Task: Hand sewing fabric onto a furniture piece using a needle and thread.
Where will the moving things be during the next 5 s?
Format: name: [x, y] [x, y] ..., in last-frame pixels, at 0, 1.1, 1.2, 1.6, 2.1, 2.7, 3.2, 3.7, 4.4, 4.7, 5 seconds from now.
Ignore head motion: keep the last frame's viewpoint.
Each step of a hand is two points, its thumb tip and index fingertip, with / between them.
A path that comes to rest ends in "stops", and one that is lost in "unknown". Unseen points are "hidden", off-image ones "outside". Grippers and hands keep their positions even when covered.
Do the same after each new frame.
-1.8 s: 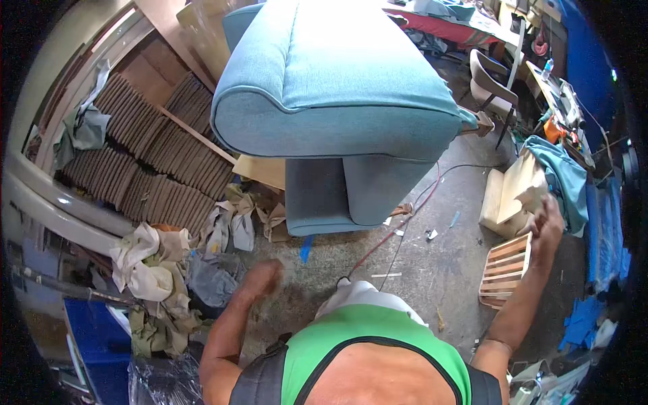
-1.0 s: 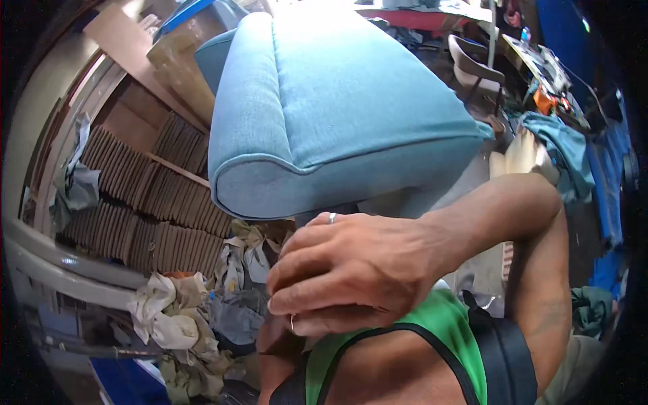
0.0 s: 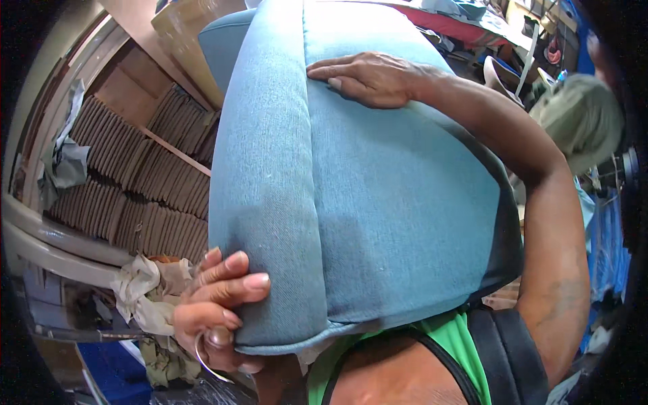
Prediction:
curved sewing needle: hidden hidden hidden hidden hidden hidden hidden [356, 291] [344, 297] [345, 297] [345, 303]
small metal thread snips: [204, 360] [207, 361] [210, 339] [256, 387] outside [483, 332] [410, 346] [306, 344] [311, 338] stops
left hand: [218, 333]/[226, 315] [211, 337]/[228, 315] [211, 311]/[231, 299] [205, 292]/[222, 282] outside/[317, 402] [468, 355]/[470, 339] [312, 342]/[299, 344] [306, 314]/[287, 324] [310, 311]/[298, 313] [312, 309]/[301, 312] [315, 306]/[302, 312]
right hand: [331, 84]/[312, 76] [303, 75]/[290, 66] [313, 101]/[297, 82] [340, 272]/[313, 204] [394, 386]/[377, 378] [509, 347]/[505, 338] [554, 226]/[536, 228] [370, 273]/[366, 274] [357, 275]/[347, 280] [362, 277]/[353, 282] [385, 274]/[364, 286]

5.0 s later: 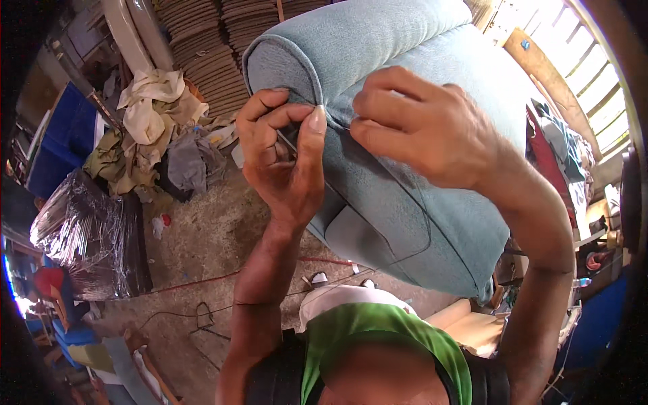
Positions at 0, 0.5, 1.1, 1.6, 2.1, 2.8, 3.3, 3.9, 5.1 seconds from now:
curved sewing needle: [342, 129] [346, 123] [339, 124] [352, 134] [341, 131] [338, 135] [333, 128] [326, 129] [328, 87]
dark sewing thread: [427, 223] [426, 220] [423, 223] [425, 221] [422, 221] [423, 227] [419, 226] [411, 224] [414, 224]
right hand: [390, 140]/[370, 127] [389, 119]/[373, 117] [376, 150]/[373, 133] [390, 139]/[382, 132] [380, 141]/[371, 132] [366, 137]/[362, 125] [361, 141]/[367, 129] [346, 134]/[351, 110] [350, 79]/[353, 74]

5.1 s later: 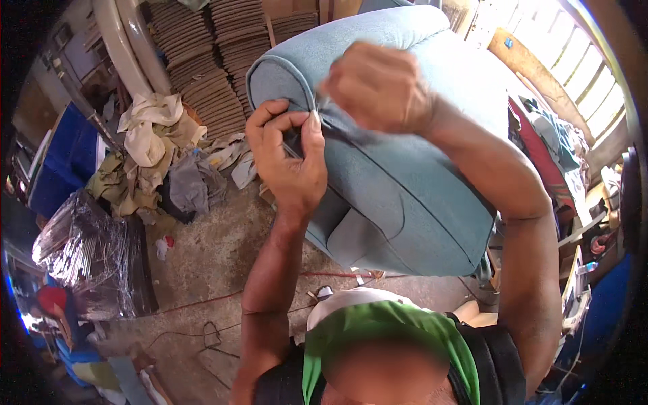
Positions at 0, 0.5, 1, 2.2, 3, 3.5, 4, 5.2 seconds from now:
dark sewing thread: [401, 211] [428, 127] [329, 45] [409, 196] stops
left hand: [312, 121]/[301, 117] [352, 155]/[358, 135] [302, 79]/[306, 72] [418, 253]/[432, 239] [415, 264]/[431, 242] [414, 266]/[432, 243] [417, 270]/[433, 245] [419, 265]/[433, 246]
right hand: [335, 91]/[336, 86] [509, 81]/[497, 82] unknown

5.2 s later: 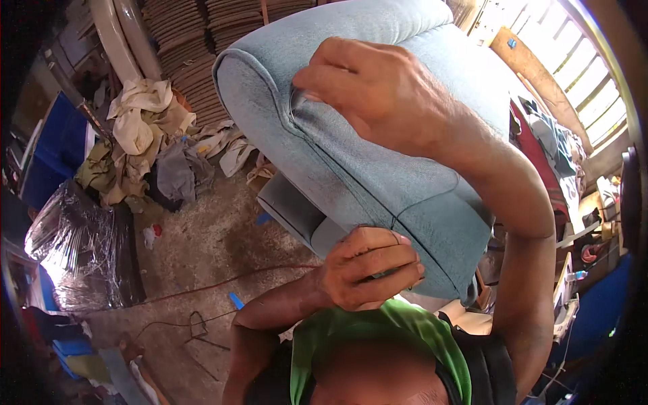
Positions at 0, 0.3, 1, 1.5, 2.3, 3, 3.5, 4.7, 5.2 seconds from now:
curved sewing needle: [291, 109] [288, 110] [282, 112] [289, 108] [289, 116] [292, 121] [293, 117] [299, 125] hidden
dark sewing thread: [396, 216] [395, 216] [390, 218] [279, 197] [250, 202] [248, 145] [265, 142] hidden hidden
small metal thread snips: hidden hidden [366, 278] hidden hidden hidden hidden [45, 326] hidden
left hand: [400, 282]/[417, 265] [403, 279]/[418, 267] [393, 284]/[410, 274] [81, 239]/[90, 224] [106, 231]/[112, 212] [81, 267]/[77, 250] unknown
right hand: [331, 94]/[320, 85] [316, 95]/[307, 77] [301, 92]/[294, 86] [303, 101]/[302, 84] [297, 109]/[302, 100] [294, 110]/[296, 99] [328, 113]/[320, 96] [317, 143]/[330, 141] unknown

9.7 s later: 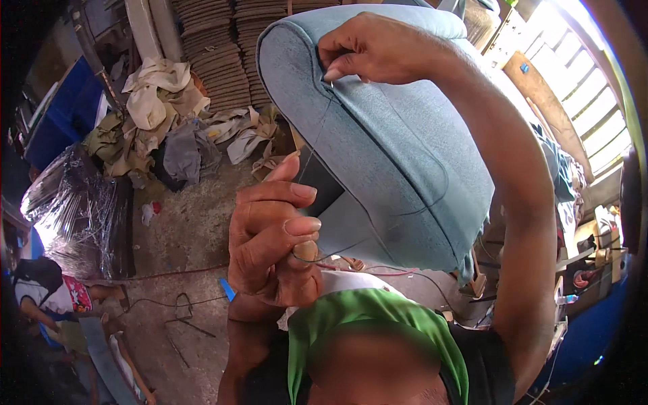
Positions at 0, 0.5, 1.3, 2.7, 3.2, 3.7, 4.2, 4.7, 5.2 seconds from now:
curved sewing needle: [331, 85] [330, 91] [323, 84] hidden hidden [333, 91] [339, 100] [332, 100] [328, 91]
dark sewing thread: [390, 218] [388, 227] [286, 113] [344, 142] [407, 214] [399, 216] [391, 214] stops
left hand: [309, 245]/[312, 224] [298, 235]/[298, 215] [84, 350]/[45, 287] [381, 232]/[388, 225] [347, 245]/[349, 238] [323, 233]/[323, 228] [315, 229]/[315, 224] [304, 224]/[303, 219] [300, 226]/[300, 220]
right hand: [324, 71]/[342, 64] [332, 81]/[342, 75] [339, 85]/[333, 72] [619, 152]/[620, 149] [357, 76]/[361, 70] [340, 83]/[341, 75] [339, 90]/[344, 82] [348, 103]/[330, 88] [337, 82]/[331, 75]

